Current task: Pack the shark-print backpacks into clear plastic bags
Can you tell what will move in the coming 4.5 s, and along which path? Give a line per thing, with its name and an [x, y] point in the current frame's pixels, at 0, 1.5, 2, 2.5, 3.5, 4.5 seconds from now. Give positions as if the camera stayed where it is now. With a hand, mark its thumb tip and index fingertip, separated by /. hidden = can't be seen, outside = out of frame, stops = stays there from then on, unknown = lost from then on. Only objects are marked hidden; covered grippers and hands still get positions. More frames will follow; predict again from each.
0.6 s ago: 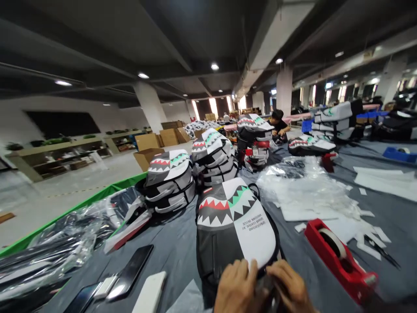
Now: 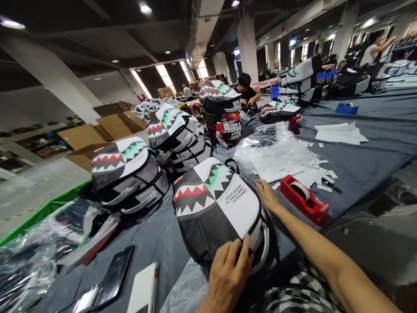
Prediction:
shark-print backpack: [218, 213] [230, 222] [226, 209] [222, 203] [218, 209] [217, 210]
left hand: [245, 251]/[247, 238] [192, 256]/[192, 252] [180, 187]/[169, 190] [160, 204]/[167, 207] [182, 166]/[180, 172] [234, 178]/[240, 177]
right hand: [257, 187]/[254, 187] outside [200, 251]/[196, 243] [162, 212]/[167, 214] [228, 246]/[229, 248] [230, 190]/[232, 188]

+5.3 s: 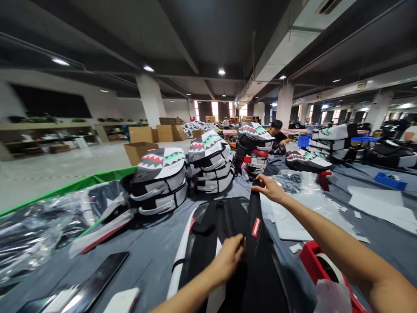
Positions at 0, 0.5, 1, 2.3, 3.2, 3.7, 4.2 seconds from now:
shark-print backpack: [231, 256] [226, 246] [228, 277] [228, 259] [226, 269] [225, 270] [232, 284]
left hand: [247, 242]/[250, 249] [216, 213]/[207, 199] [217, 243]/[214, 230] [233, 232]/[232, 219] outside [231, 254]/[232, 233] [234, 287]/[234, 258]
right hand: [248, 188]/[255, 184] [228, 210]/[231, 198] [240, 237]/[235, 225] [239, 211]/[237, 205] [238, 237]/[232, 238] outside [232, 268]/[227, 254]

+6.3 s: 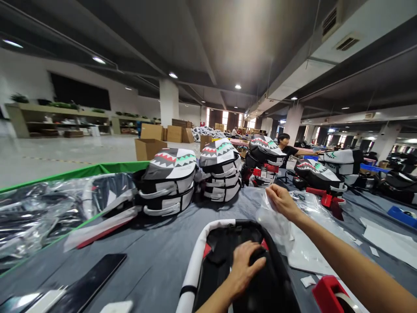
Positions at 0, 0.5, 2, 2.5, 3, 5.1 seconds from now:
shark-print backpack: [238, 274] outside stops
clear plastic bag: [283, 222] [245, 250] [246, 271] [237, 283] [259, 310] [227, 186]
left hand: [264, 260]/[261, 244] [243, 257]/[249, 272] [221, 275]/[218, 253] [189, 309]/[191, 280] outside [200, 220]/[200, 215]
right hand: [264, 187]/[270, 197] [244, 261]/[249, 273] [239, 262]/[248, 262] [263, 269]/[265, 275] [300, 294]/outside [274, 226]/[269, 223]

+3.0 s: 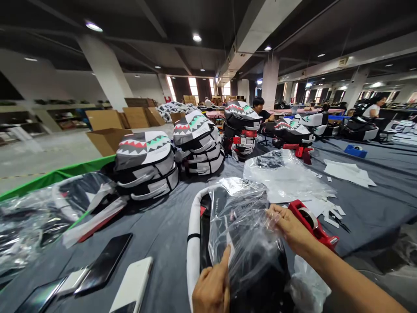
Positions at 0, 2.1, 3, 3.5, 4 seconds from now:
shark-print backpack: [238, 256] [238, 256] [238, 256] [238, 256] [232, 239]
clear plastic bag: [242, 230] [207, 158] [230, 212] [233, 228] [236, 245]
left hand: [214, 273]/[223, 250] [187, 191]/[186, 187] [171, 257]/[177, 248] unknown
right hand: [265, 212]/[273, 223] [254, 180]/[250, 180] [283, 225]/[275, 213] unknown

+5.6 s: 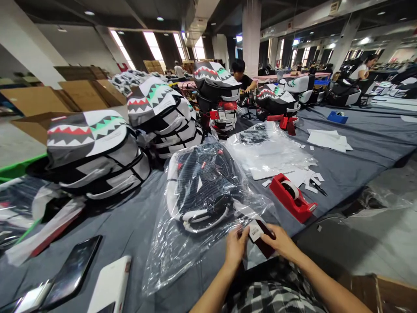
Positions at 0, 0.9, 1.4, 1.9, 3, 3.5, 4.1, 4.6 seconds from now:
clear plastic bag: [202, 209] [201, 204] [208, 186] [213, 205] [216, 221] [220, 211] [210, 216] [213, 209]
red and white tag packet: [259, 235] [258, 235] hidden hidden [249, 195] stops
left hand: [251, 229]/[246, 235] [245, 231]/[259, 222] unknown
right hand: [261, 234]/[260, 238] [250, 193]/[246, 190] [259, 192]/[249, 186] [272, 219]/[270, 219] [293, 242]/[291, 235] [271, 220]/[276, 223] [285, 230]/[274, 227] [282, 208]/[279, 215]

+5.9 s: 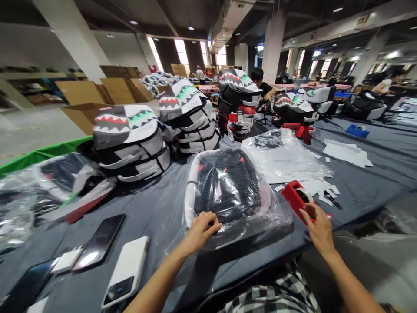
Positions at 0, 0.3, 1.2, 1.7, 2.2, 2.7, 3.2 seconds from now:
strip of clear tape: hidden [323, 215] [268, 226] [248, 198] [235, 214] hidden hidden
left hand: [220, 224]/[214, 231] [220, 225]/[212, 231] [220, 222]/[214, 230] [219, 222]/[214, 229] [198, 236]/[194, 236] [197, 231]/[196, 233] [197, 233]/[194, 230]
right hand: [301, 207]/[301, 206] [323, 208]/[324, 214] [266, 230]/[273, 235] [243, 212]/[246, 204] [239, 228]/[240, 215] [322, 205]/[324, 210] [329, 215]/[331, 221]

